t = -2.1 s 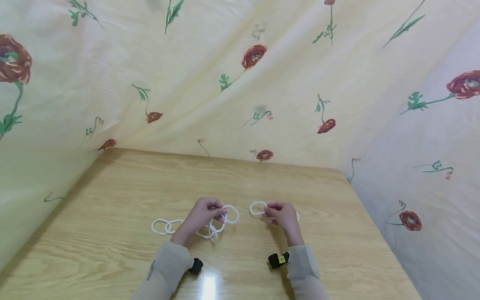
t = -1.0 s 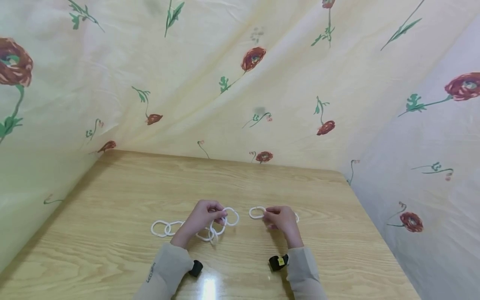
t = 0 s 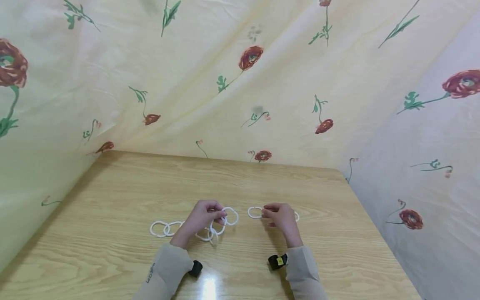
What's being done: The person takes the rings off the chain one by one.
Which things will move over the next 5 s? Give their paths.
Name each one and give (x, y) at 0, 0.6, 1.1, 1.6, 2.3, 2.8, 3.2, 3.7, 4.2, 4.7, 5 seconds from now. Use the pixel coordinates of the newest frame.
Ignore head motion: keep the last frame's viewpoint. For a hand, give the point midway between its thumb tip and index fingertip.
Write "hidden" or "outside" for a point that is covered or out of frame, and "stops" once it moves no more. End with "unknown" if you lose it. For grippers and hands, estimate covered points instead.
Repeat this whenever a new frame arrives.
white plastic ring chain: (195, 230) (195, 230) (197, 229) (197, 229) (202, 230) (205, 232) stops
white plastic ring: (229, 217) (229, 213) (229, 210) (231, 208) (235, 204) (237, 204) (236, 205) (234, 208) (233, 210) (233, 210) (238, 209)
white plastic ring: (217, 226) (218, 223) (220, 221) (222, 219) (225, 214) (226, 211) stops
white plastic ring: (212, 235) (214, 234) (216, 232) (216, 230) (221, 230) (223, 227) (221, 224) stops
left hand: (234, 215) (233, 212) (233, 208) (234, 208) (234, 211) (231, 209) (229, 206) stops
right hand: (271, 209) (247, 215) (243, 214) (245, 209) (250, 206) (251, 206) (247, 210) (245, 213) (245, 214) (246, 215) (249, 212)

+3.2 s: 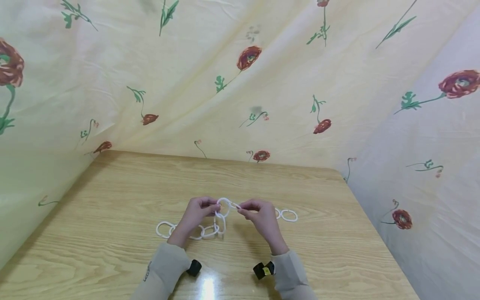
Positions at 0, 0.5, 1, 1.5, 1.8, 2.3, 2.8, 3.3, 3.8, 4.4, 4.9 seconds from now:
white plastic ring: (234, 205) (232, 208) (231, 209) (232, 210) (237, 208) (242, 207) (243, 211) (240, 212) stops
right hand: (246, 209) (244, 212) (243, 214) (244, 214) (247, 212) (255, 208) (257, 210) (252, 211) (255, 210) (240, 205) (239, 208)

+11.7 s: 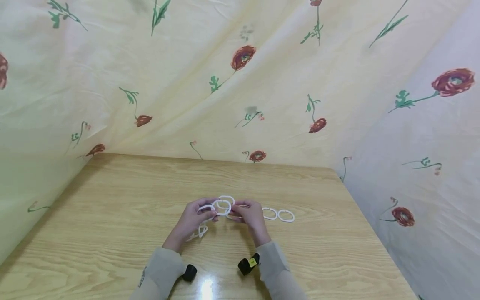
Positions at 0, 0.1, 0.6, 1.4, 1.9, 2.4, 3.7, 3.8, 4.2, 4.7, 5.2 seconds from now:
white plastic ring: (226, 203) (225, 203) (222, 207) (221, 211) (221, 211) (219, 212) (228, 197) (228, 197) (223, 204) (223, 208) (225, 208)
right hand: (239, 206) (238, 206) (233, 209) (233, 212) (237, 202) (229, 205) (241, 194) (241, 195) (235, 201) stops

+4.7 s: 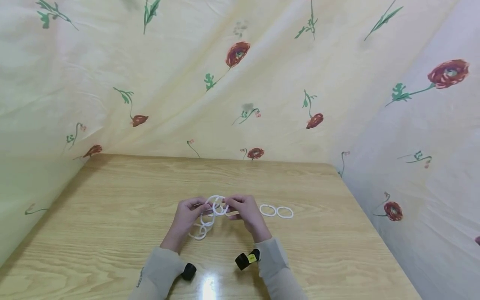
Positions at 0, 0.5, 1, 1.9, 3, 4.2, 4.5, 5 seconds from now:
white plastic ring chain: (207, 218) (206, 219) (205, 219) (197, 214) (195, 213) (196, 214) (197, 215) (200, 212)
white plastic ring: (221, 206) (222, 206) (222, 206) (218, 201) (212, 211) stops
white plastic ring: (215, 204) (213, 204) (213, 204) (204, 197) (201, 196) (203, 197) (204, 199) (208, 195)
left hand: (220, 205) (218, 204) (217, 203) (208, 198) (205, 197) (208, 197) (210, 198) (219, 204)
right hand: (231, 201) (233, 200) (233, 201) (230, 199) (212, 212) (220, 192) (216, 195) (220, 191)

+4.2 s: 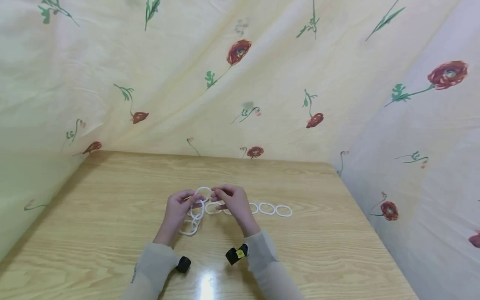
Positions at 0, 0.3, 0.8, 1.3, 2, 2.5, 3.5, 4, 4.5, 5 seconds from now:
white plastic ring chain: (196, 212) (197, 213) (200, 210) (201, 205) (197, 202) (199, 204) stops
white plastic ring: (203, 195) (204, 197) (208, 193) (214, 189) (219, 188) (218, 189) (215, 190) (217, 188) (218, 187) (232, 184)
left hand: (208, 195) (210, 196) (218, 202) (217, 202) (209, 195) (210, 198) (215, 201) stops
right hand: (220, 190) (216, 193) (221, 189) (228, 186) (233, 189) (230, 191) (227, 193) (228, 192) (231, 191) (246, 188)

